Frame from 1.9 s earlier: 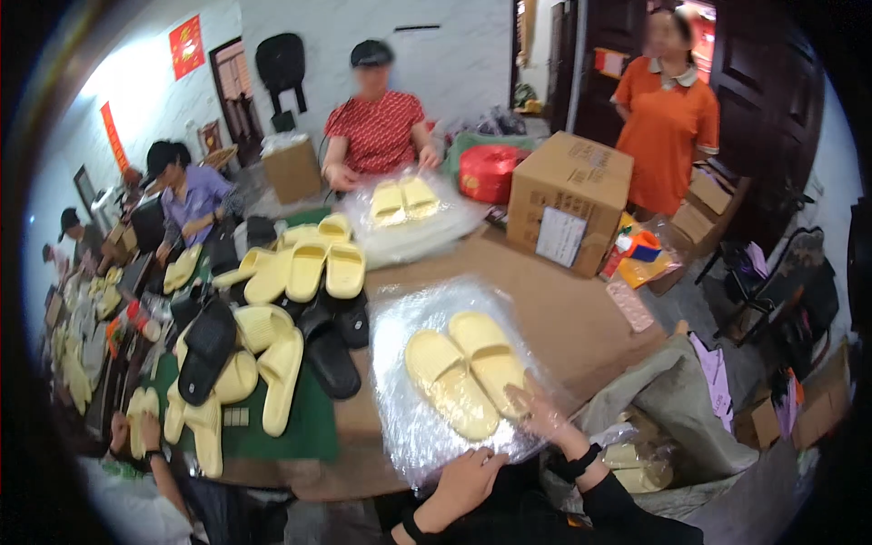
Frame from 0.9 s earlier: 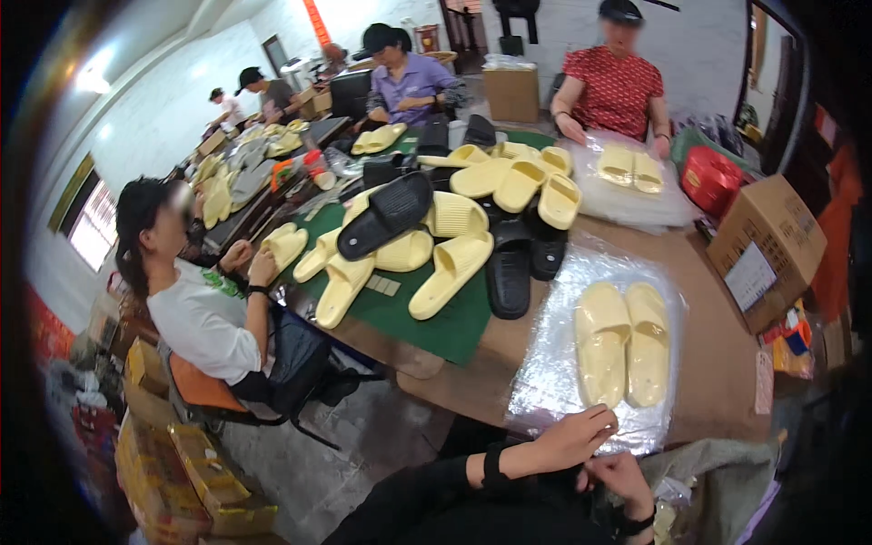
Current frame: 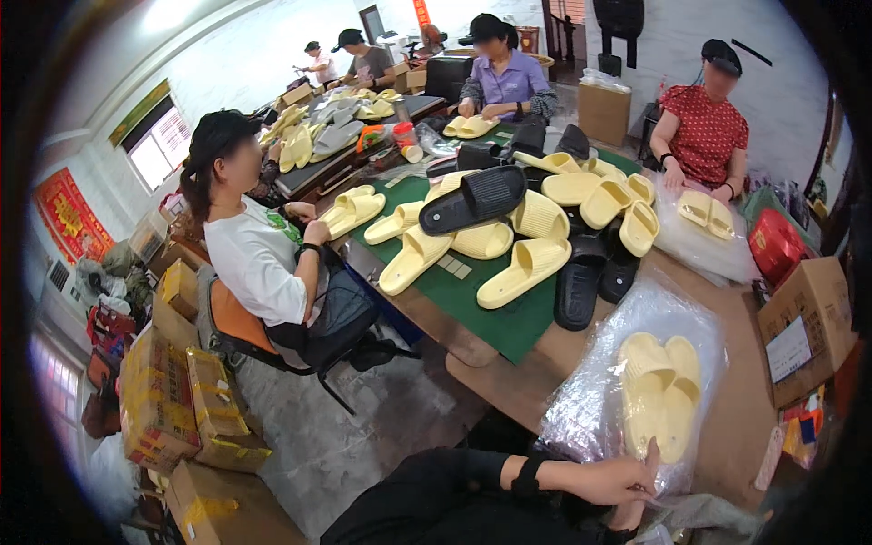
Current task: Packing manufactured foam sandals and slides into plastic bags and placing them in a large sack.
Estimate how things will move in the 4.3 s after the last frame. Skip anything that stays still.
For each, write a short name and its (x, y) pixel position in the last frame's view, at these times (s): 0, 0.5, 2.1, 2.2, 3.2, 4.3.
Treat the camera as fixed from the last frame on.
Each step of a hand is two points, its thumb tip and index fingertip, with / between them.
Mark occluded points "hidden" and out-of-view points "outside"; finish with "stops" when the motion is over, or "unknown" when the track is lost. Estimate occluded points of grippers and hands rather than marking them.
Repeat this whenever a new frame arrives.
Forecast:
bagged pair of yellow slides: (659, 395) (726, 395) (734, 413) stops
pair of black slides: (473, 199) (473, 199) (487, 213) (496, 216) (623, 348) (673, 372)
left hand: (640, 495)/(649, 494) (630, 505)/(648, 495) (507, 212)/(500, 209) (512, 217)/(505, 213) (603, 368)/(608, 335) (685, 364)/(660, 348)
right hand: (648, 449)/(641, 437) (686, 449)/(691, 436) (592, 438)/(610, 419) (592, 438)/(610, 420) (584, 434)/(604, 416) (585, 437)/(602, 416)

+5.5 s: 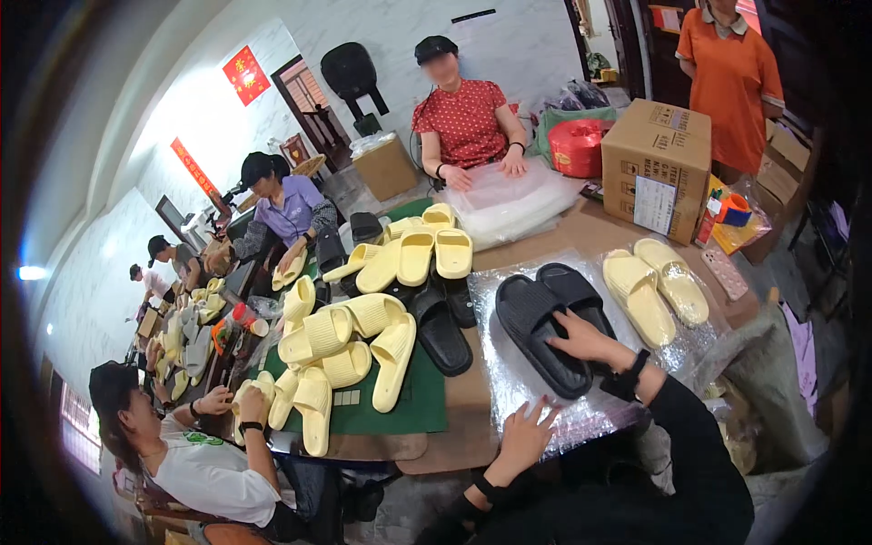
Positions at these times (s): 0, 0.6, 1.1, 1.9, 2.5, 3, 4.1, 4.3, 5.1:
pair of black slides: (559, 324) (579, 431) (579, 445) (606, 392) (589, 361) (571, 322) (551, 344) (549, 344) (558, 333)
clear plastic bag: (559, 354) (559, 354) (559, 337) (556, 335) (554, 341) (557, 338) (549, 351) (549, 352) (555, 344)
left hand: (553, 431)/(560, 409) (524, 394)/(524, 368) (517, 370)/(522, 358) (552, 372)/(554, 358) (587, 409)/(599, 390) (605, 439)/(623, 421) (534, 385)/(545, 382) (530, 386)/(543, 383) (562, 396)/(572, 398)
right hand: (549, 343)/(553, 313) (618, 450)/(593, 437) (622, 461)/(603, 448) (614, 414)/(613, 390) (595, 401)/(593, 380) (561, 356)/(570, 333) (583, 398)/(594, 361) (585, 404)/(590, 368) (584, 412)/(585, 420)

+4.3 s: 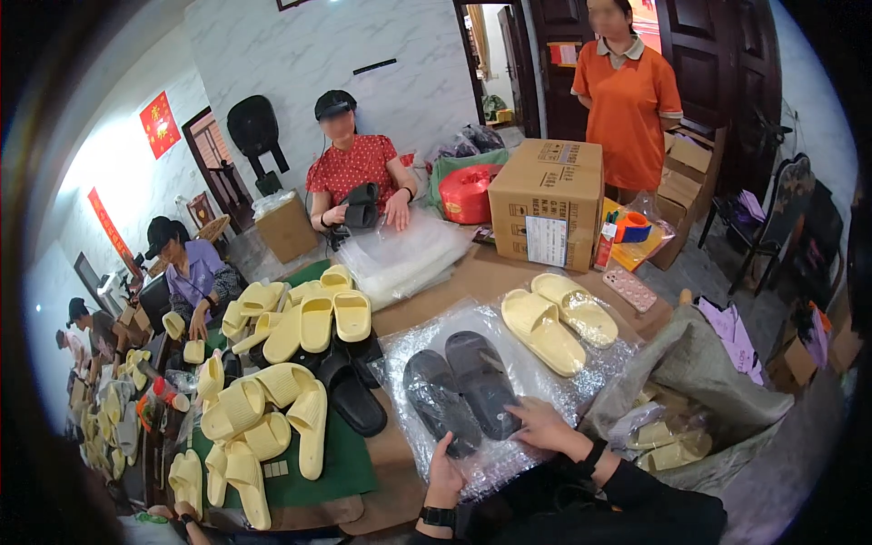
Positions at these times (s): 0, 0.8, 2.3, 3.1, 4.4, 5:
pair of black slides: (461, 392) (466, 381) (548, 289) (541, 295) stops
pair of yellow slides: (240, 407) (240, 407) (240, 407) (240, 407) (228, 391) (414, 418)
clear plastic bag: (463, 399) (466, 391) (556, 295) (549, 304) stops
left hand: (450, 434)/(464, 429) (484, 439)/(495, 438) (490, 441)/(486, 426) (466, 431)/(454, 413) (252, 390)/(246, 386) (434, 401)/(434, 402)
right hand: (510, 441)/(507, 407) (510, 449)/(514, 456) (565, 304)/(572, 292) (497, 448)/(491, 419) (499, 466)/(489, 446) (495, 470)/(487, 449)

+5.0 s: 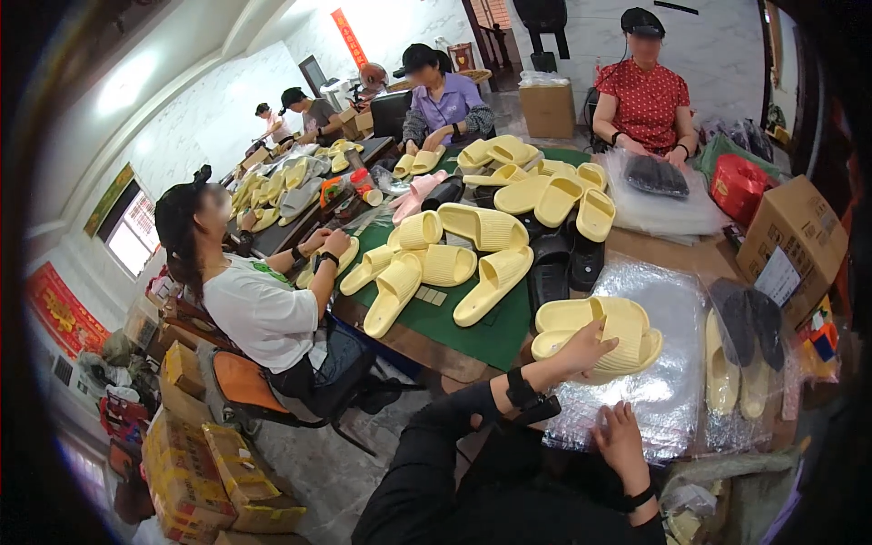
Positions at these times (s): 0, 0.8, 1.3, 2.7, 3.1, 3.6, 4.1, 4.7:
pair of yellow slides: (597, 337) (577, 338) (579, 339) (596, 338) (632, 344) (642, 352) (640, 351) (633, 343)
left hand: (619, 335)/(614, 336) (579, 367)/(553, 323) (595, 347)/(595, 328) (615, 337)/(611, 320) (642, 336)/(646, 332) (637, 410)/(634, 415) (582, 439)/(606, 426) (584, 438)/(602, 425)
right hand: (595, 432)/(607, 409) (591, 432)/(603, 409) (594, 432)/(607, 410) (588, 432)/(599, 408) (589, 433)/(601, 410) (588, 434)/(601, 409) (628, 380)/(636, 359) (620, 360)/(633, 347)

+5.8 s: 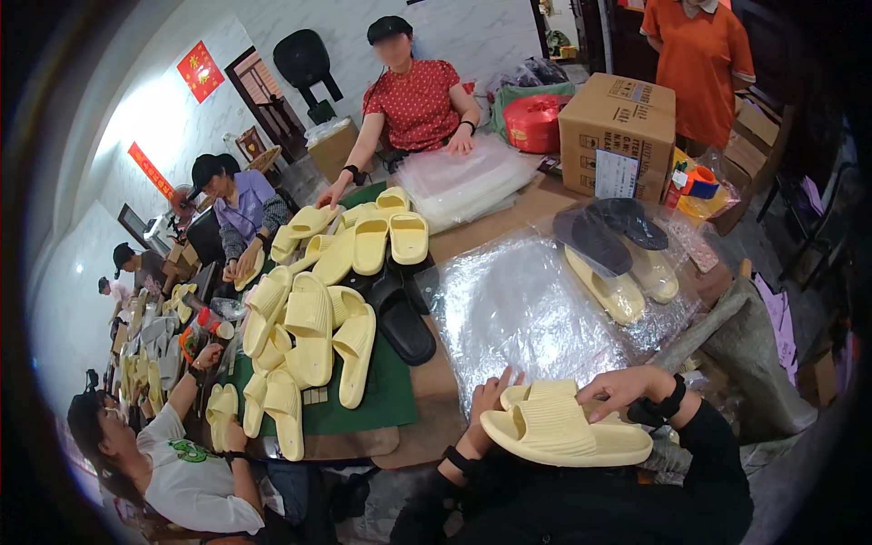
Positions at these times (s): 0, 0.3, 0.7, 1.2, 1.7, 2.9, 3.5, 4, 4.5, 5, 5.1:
bagged pair of yellow slides: (627, 281) (627, 281) (627, 281) (627, 281) (627, 281) (627, 281) (627, 281) (627, 288) (632, 275) (614, 295) (603, 315)
pair of black slides: (610, 233) (610, 233) (610, 233) (610, 233) (610, 233) (610, 233) (610, 233) (610, 233) (611, 240) (604, 248) (597, 266)
pair of yellow slides: (563, 426) (568, 432) (558, 417) (563, 383) (549, 344) (530, 327) (516, 318) (516, 319) (519, 319) (518, 319) (513, 327)
clear plastic bag: (616, 243) (616, 243) (616, 243) (616, 243) (616, 243) (616, 243) (616, 243) (616, 243) (615, 248) (606, 254) (597, 271)
clear plastic bag: (525, 313) (523, 311) (519, 309) (509, 315) (510, 324) (528, 330) (527, 329) (519, 334) (524, 335) (524, 333) (515, 340)
left hand: (516, 401)/(520, 372) (509, 394)/(511, 362) (492, 374)/(498, 359) (513, 379)/(514, 361) (540, 397)/(550, 379) (522, 409)/(525, 387) (513, 407)/(521, 398) (525, 404)/(529, 394) (533, 398)/(534, 388) (533, 398)/(537, 388) (545, 394)/(550, 383)
right hand: (590, 424)/(571, 417) (592, 431)/(573, 424) (574, 430)/(565, 417) (562, 416)/(568, 389) (551, 385)/(557, 356) (547, 390)/(550, 375) (576, 344)/(577, 317) (644, 302)/(645, 292) (635, 323)/(636, 304) (620, 272)/(615, 252) (596, 296)/(585, 272)

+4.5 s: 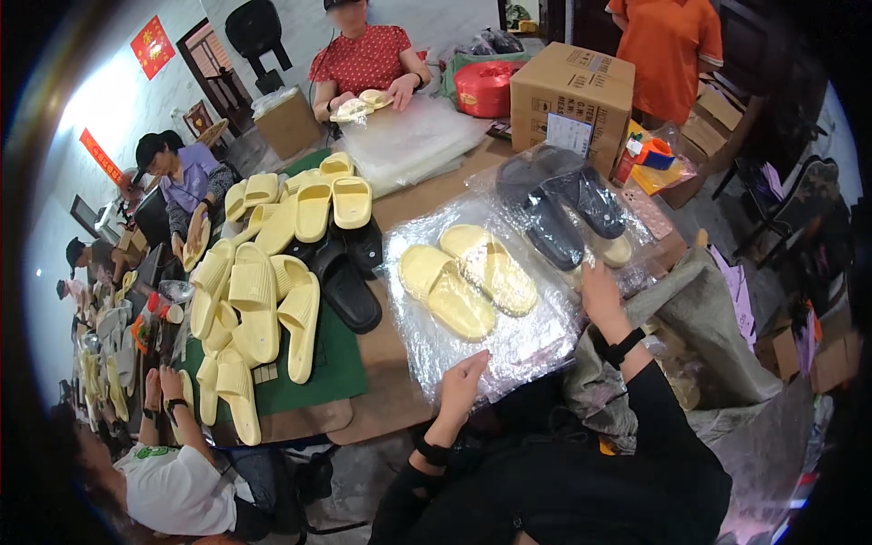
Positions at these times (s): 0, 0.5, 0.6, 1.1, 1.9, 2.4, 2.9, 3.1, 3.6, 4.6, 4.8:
bagged pair of yellow slides: (583, 238) (566, 255) (555, 275) (555, 297) (643, 217) (681, 329) (727, 336) (707, 348) (677, 335) (681, 332) (676, 327)
pair of black slides: (561, 202) (555, 207) (548, 224) (541, 243) (704, 183) (724, 290) hidden hidden hidden hidden hidden
pair of yellow slides: (467, 281) (465, 281) (461, 289) (451, 285) (633, 354) (676, 419) (707, 439) (694, 447) (663, 381) (662, 377) (652, 366)
clear plastic bag: (565, 210) (558, 213) (548, 230) (541, 252) (706, 178) (726, 284) hidden hidden hidden hidden hidden
clear plastic bag: (473, 293) (471, 289) (464, 294) (451, 291) (641, 350) (681, 418) (712, 441) (697, 448) (669, 383) (668, 375) (657, 365)
large grey-green woven sack: (688, 347) (688, 347) (688, 347) (688, 347) (688, 347) (688, 347) (711, 334) (716, 329) (770, 345) (776, 366) (790, 356)
left hand: (486, 363)/(487, 352) (485, 363)/(489, 352) (498, 358)/(502, 347) (513, 347)/(513, 320) (580, 407)/(593, 398) (584, 382)/(580, 374) (574, 381)/(573, 370) (583, 385)/(585, 350) (583, 354)/(590, 340) (585, 395)/(579, 387) (597, 388)/(598, 381)
right hand: (587, 286)/(588, 268) (571, 232)/(566, 212) (547, 256)/(535, 231) (530, 330)/(515, 305) (726, 267)/(725, 257) (744, 298)/(741, 292) (734, 323)/(730, 320) (730, 345)/(726, 343) (747, 345)/(741, 344) (736, 350)/(753, 339) (732, 337)/(745, 328)

